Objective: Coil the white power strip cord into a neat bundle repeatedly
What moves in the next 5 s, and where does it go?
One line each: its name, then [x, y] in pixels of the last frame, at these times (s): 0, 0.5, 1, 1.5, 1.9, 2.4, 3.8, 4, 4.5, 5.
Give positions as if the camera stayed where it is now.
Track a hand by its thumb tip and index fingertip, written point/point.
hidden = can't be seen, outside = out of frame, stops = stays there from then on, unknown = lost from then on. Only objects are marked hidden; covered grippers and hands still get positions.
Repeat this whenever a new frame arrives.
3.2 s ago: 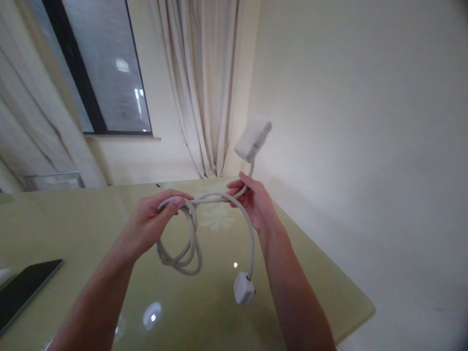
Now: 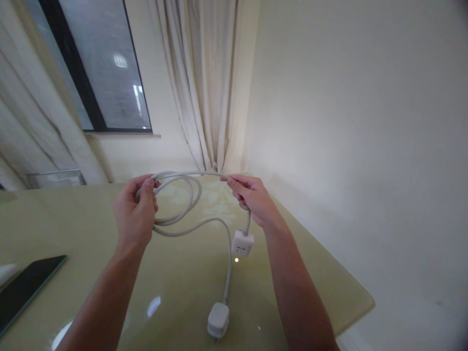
white power strip with cord: [199, 210] [202, 222] [190, 223] [199, 234] [195, 217] [197, 221] [217, 227] [217, 227] [217, 217] [201, 212]
left hand: [153, 179]/[157, 179] [183, 191]/[185, 192] [158, 182]/[161, 186] [182, 189]/[183, 194] [150, 178]/[155, 185] [180, 182]/[194, 184] [171, 214]/[169, 218] [172, 220]/[170, 222] [209, 200]/[210, 197] [179, 182]/[175, 187]
right hand: [227, 179]/[221, 181] [217, 196]/[214, 202] [222, 197]/[214, 193] [212, 197]/[203, 191] [213, 195]/[222, 178] [187, 203]/[197, 184] [254, 160]/[243, 170] [261, 158]/[245, 169] [260, 158]/[242, 168] [255, 159]/[238, 168]

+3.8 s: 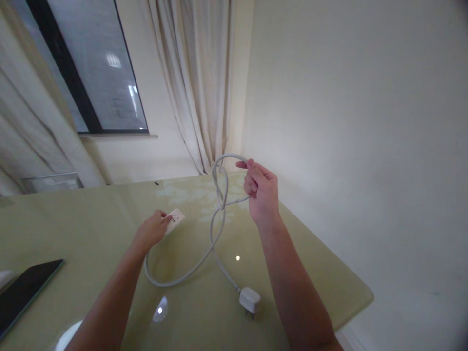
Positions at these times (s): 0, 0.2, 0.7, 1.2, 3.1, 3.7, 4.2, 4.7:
white power strip with cord: [216, 226] [216, 226] [213, 216] [197, 212] [194, 209] [198, 224] [204, 231] [202, 225]
left hand: [169, 215]/[167, 219] [170, 221]/[168, 223] [206, 199]/[207, 196] [174, 182]/[171, 188] unknown
right hand: [249, 158]/[238, 168] [256, 155]/[240, 167] [255, 155]/[237, 166] [250, 156]/[235, 167] [199, 192]/[196, 189] [194, 199]/[191, 199] [199, 190]/[201, 192] [215, 178]/[210, 172]

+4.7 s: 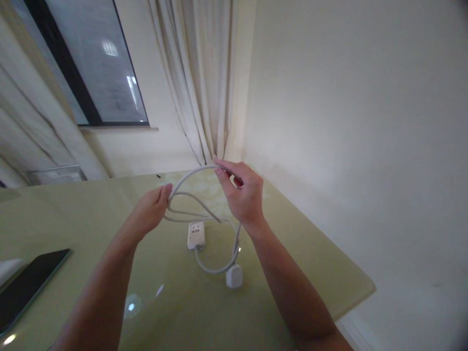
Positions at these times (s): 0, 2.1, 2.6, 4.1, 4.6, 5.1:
white power strip with cord: [205, 216] [202, 209] [189, 212] [174, 227] [199, 231] [210, 255]
right hand: [218, 169]/[212, 163] [225, 163]/[230, 165] [205, 192]/[200, 188] [204, 184]/[195, 176] [277, 168]/[276, 169] [254, 217]/[254, 204]

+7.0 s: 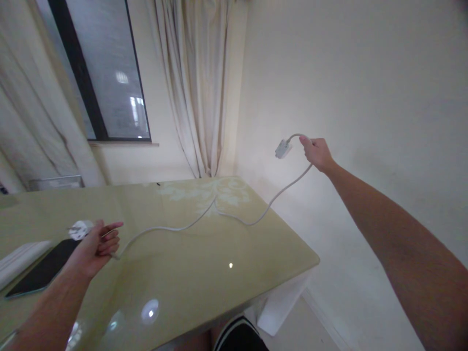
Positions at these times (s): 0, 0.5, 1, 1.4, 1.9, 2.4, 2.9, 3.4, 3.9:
white power strip with cord: [214, 207] [225, 213] [209, 194] [217, 193] [203, 195] [196, 205] [197, 213] stops
left hand: [112, 217]/[118, 229] [153, 177]/[143, 175] [121, 152]/[118, 143] [191, 203]/[193, 208] [198, 228]/[203, 237] [181, 224]/[188, 223] [184, 223]/[190, 224] [172, 219]/[173, 225] [181, 222]/[182, 224]
right hand: [300, 134]/[309, 150] [263, 138]/[278, 149] [261, 131]/[271, 140] [237, 115]/[248, 127] [223, 161]/[236, 167] [214, 217]/[215, 229] [187, 243]/[196, 244] [184, 239]/[191, 237] [183, 243]/[190, 240]

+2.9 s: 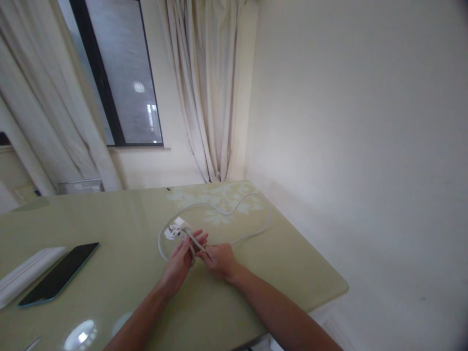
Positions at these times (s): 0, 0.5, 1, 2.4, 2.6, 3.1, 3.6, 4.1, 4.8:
white power strip with cord: [205, 222] [203, 219] [206, 221] [203, 214] [210, 200] [206, 208] [209, 198] [200, 202] [205, 212]
left hand: [191, 235]/[198, 234] [179, 231]/[180, 236] [187, 234]/[190, 234] [169, 208]/[171, 219] [174, 202]/[170, 220] [188, 180]/[193, 180] [199, 193]/[201, 214] [193, 185]/[198, 199] [191, 184]/[200, 202]
right hand: [194, 254]/[204, 255] [191, 252]/[198, 249] [190, 255]/[197, 251] [200, 194]/[195, 201] [233, 163]/[226, 168] [198, 220]/[204, 227] [221, 185]/[218, 201] [213, 183]/[215, 170] [205, 188]/[200, 191]

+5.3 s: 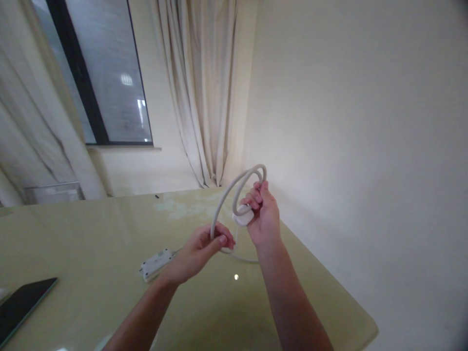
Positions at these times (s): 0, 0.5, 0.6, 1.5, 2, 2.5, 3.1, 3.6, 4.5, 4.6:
white power strip with cord: [228, 216] [215, 224] [214, 229] [221, 224] [213, 233] [210, 234] [193, 240] [180, 241] [140, 218] [148, 222]
left hand: [228, 235]/[234, 239] [179, 207]/[189, 218] [178, 212]/[184, 227] [203, 216]/[209, 236] [193, 204]/[191, 209] [187, 200]/[190, 219] [165, 195]/[162, 218] [153, 194]/[151, 210] unknown
right hand: [264, 177]/[255, 186] [254, 181]/[243, 183] [251, 182]/[242, 179] [264, 179]/[253, 184] [247, 181]/[239, 190] [243, 182]/[239, 198] [217, 202]/[213, 213] [205, 210]/[208, 223] [239, 197]/[244, 202] [238, 194]/[241, 207]

